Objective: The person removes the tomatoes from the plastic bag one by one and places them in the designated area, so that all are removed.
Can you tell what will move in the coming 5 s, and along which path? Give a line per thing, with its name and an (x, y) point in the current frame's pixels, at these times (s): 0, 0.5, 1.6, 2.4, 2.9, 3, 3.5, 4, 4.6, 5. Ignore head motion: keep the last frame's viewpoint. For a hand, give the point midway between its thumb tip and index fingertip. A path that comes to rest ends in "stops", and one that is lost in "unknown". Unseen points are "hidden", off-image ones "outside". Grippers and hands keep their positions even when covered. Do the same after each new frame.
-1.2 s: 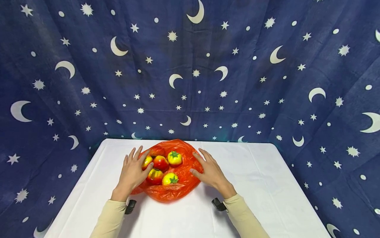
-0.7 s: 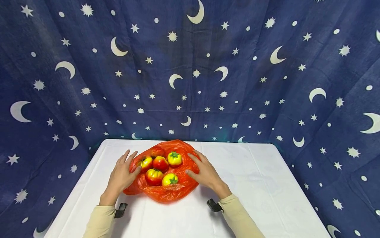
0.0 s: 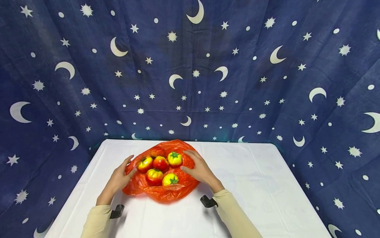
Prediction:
yellow-red tomato: (175, 159) (175, 159) (175, 159) (174, 159) (175, 157) (174, 156) (178, 153) (186, 152) (201, 154) (210, 153)
right hand: (183, 160) (177, 157) (175, 159) (173, 158) (173, 157) (172, 156) (176, 153) (185, 153) (199, 154) (209, 153)

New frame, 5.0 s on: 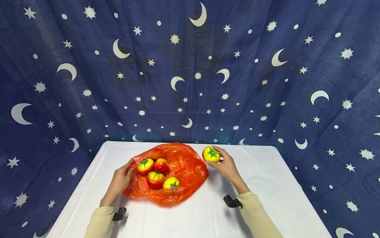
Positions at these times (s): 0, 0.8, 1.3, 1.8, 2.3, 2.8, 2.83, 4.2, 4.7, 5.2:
yellow-red tomato: (211, 155) (221, 155) (223, 156) (221, 155) stops
right hand: (211, 155) (221, 156) (224, 155) (222, 154) (222, 154) (222, 154) (222, 154) (210, 151) (200, 158) (191, 164)

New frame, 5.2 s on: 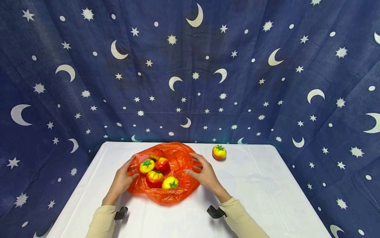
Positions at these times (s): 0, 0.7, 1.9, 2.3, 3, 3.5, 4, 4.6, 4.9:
yellow-red tomato: (170, 184) (170, 184) (170, 185) (169, 187) (169, 186) (171, 182) (174, 176) (183, 170) (189, 168)
right hand: (190, 163) (176, 172) (168, 182) (165, 187) (166, 187) (168, 183) (171, 176) (180, 170) (187, 167)

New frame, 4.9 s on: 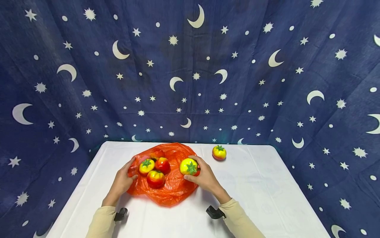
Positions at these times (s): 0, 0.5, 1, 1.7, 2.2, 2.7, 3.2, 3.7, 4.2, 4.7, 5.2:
yellow-red tomato: (189, 168) (199, 162) (207, 162) (221, 158) (231, 155) (235, 154) stops
right hand: (187, 167) (197, 162) (206, 161) (221, 157) (232, 153) (237, 152) stops

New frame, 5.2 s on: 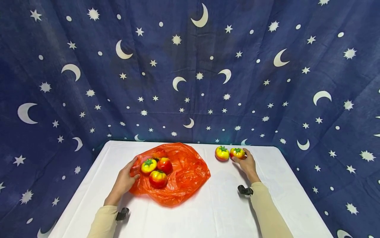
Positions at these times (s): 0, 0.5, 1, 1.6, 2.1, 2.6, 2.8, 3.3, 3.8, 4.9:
right hand: (241, 153) (244, 151) (241, 149) (227, 151) (217, 154) (203, 159) (198, 160) (190, 162) (184, 164) (170, 172)

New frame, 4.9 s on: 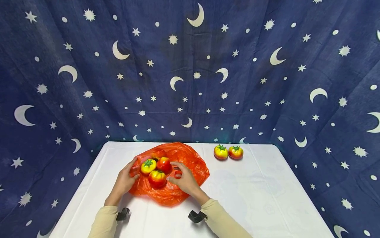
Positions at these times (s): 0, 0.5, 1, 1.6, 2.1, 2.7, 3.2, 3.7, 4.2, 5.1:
yellow-red tomato: (157, 179) (157, 179) (157, 179) (158, 179) (158, 179) (157, 180) (157, 180) (158, 177) (163, 174) (177, 168)
right hand: (169, 172) (164, 174) (162, 176) (159, 178) (157, 179) (155, 180) (156, 180) (157, 177) (161, 174) (176, 168)

